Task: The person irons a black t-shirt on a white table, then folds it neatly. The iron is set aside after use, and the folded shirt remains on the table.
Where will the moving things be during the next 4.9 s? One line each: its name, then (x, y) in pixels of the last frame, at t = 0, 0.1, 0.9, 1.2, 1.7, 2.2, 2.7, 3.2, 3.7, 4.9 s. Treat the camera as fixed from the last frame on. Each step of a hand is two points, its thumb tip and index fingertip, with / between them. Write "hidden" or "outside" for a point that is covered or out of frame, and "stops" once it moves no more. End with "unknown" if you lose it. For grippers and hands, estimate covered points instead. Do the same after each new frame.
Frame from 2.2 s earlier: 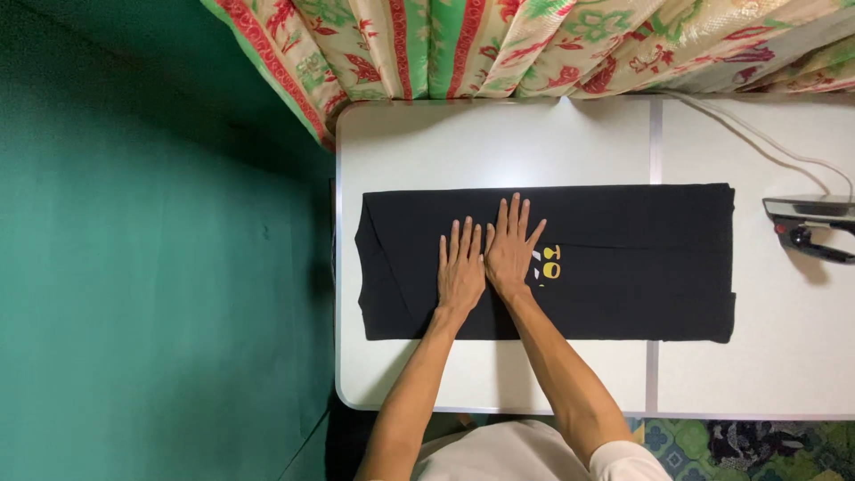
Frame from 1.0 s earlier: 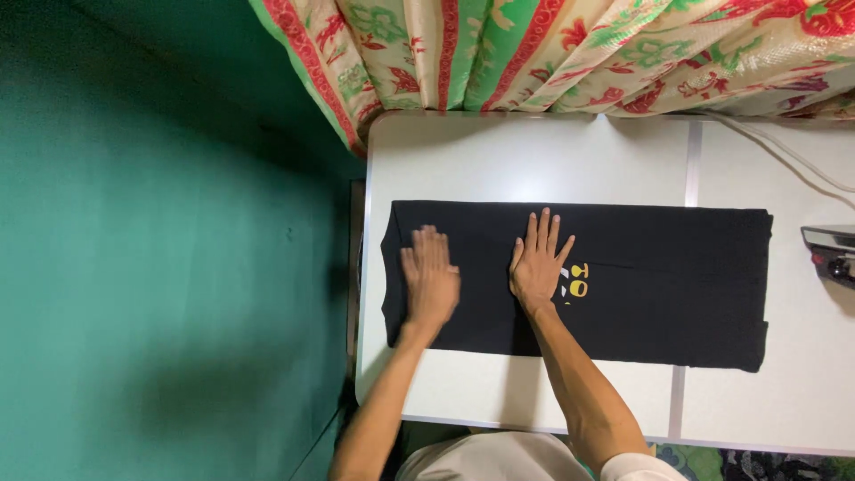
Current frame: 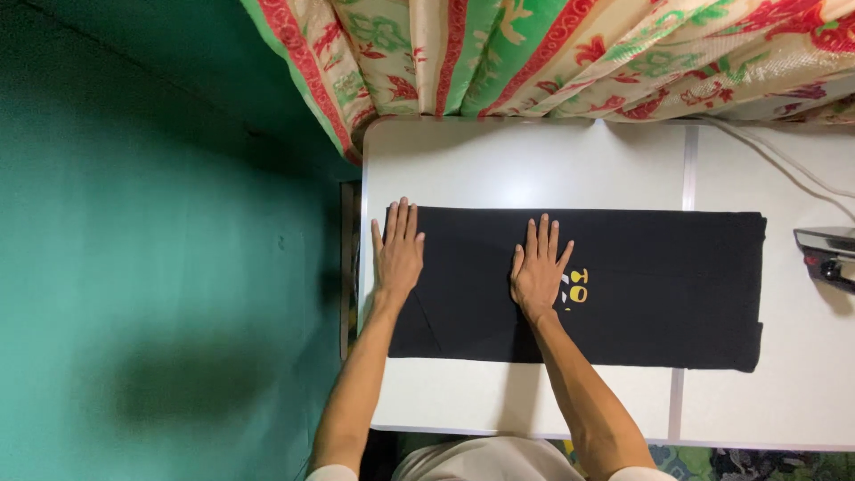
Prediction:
left hand: (422, 235)/(415, 206) (417, 233)/(409, 205) (421, 231)/(411, 199) (421, 223)/(420, 195) (434, 222)/(419, 191) (585, 242)/(579, 203) (643, 251)/(648, 214) (692, 236)/(695, 203) (695, 232)/(697, 199) (535, 255)/(537, 226)
right hand: (518, 245)/(531, 220) (518, 244)/(530, 219) (491, 239)/(501, 204) (541, 226)/(559, 197) (676, 238)/(703, 212) (641, 229)/(649, 199) (681, 239)/(692, 209) (740, 236)/(744, 204) (729, 224)/(732, 200) (536, 250)/(533, 217)

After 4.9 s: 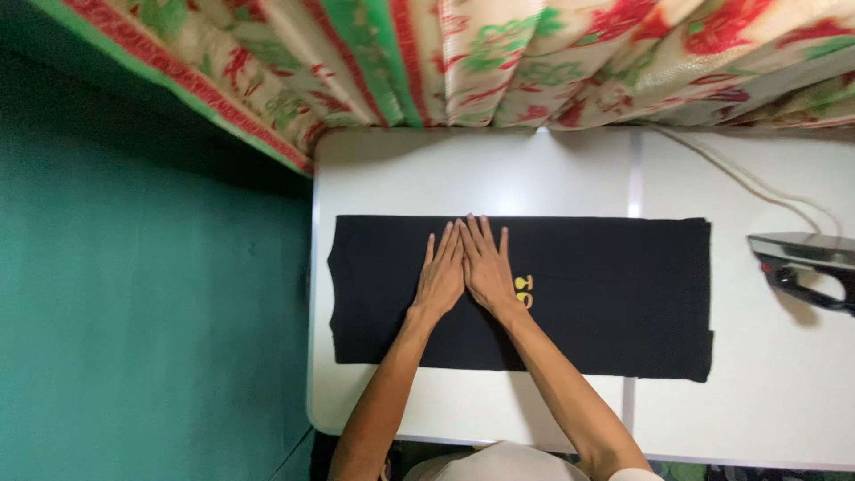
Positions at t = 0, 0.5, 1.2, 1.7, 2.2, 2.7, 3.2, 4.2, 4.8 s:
left hand: (464, 261)/(465, 231) (341, 244)/(334, 220) (339, 247)/(333, 218) (391, 268)/(385, 237) (431, 296)/(427, 266) (435, 318)/(411, 280) (465, 323)/(440, 283) (449, 356)/(452, 353) (387, 362)/(381, 365)
right hand: (464, 255)/(459, 223) (371, 256)/(364, 230) (363, 257)/(361, 228) (408, 263)/(404, 236) (446, 295)/(435, 269) (442, 292)/(445, 263) (447, 269)/(449, 238) stops

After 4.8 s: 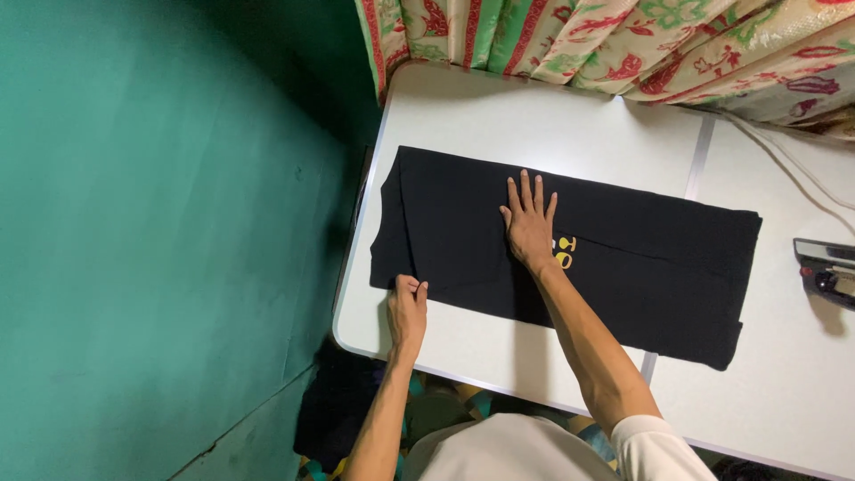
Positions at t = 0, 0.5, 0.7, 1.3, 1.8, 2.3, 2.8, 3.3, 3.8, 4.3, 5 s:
left hand: (424, 286)/(417, 288) (482, 281)/(476, 269) (510, 273)/(504, 260) (419, 228)/(406, 201) (387, 207)/(377, 178) (490, 238)/(500, 210) (488, 234)/(498, 205) (490, 280)/(499, 260) (482, 293)/(497, 285) (480, 248)/(492, 238) (475, 226)/(469, 191)
right hand: (501, 206)/(509, 178) (503, 205)/(511, 176) (503, 206)/(511, 177) (471, 229)/(479, 199) (481, 227)/(489, 198) (499, 231)/(505, 203) (513, 196)/(529, 175) (499, 193)/(519, 166) (499, 194)/(519, 167) (504, 197)/(523, 172) (508, 220)/(530, 200)

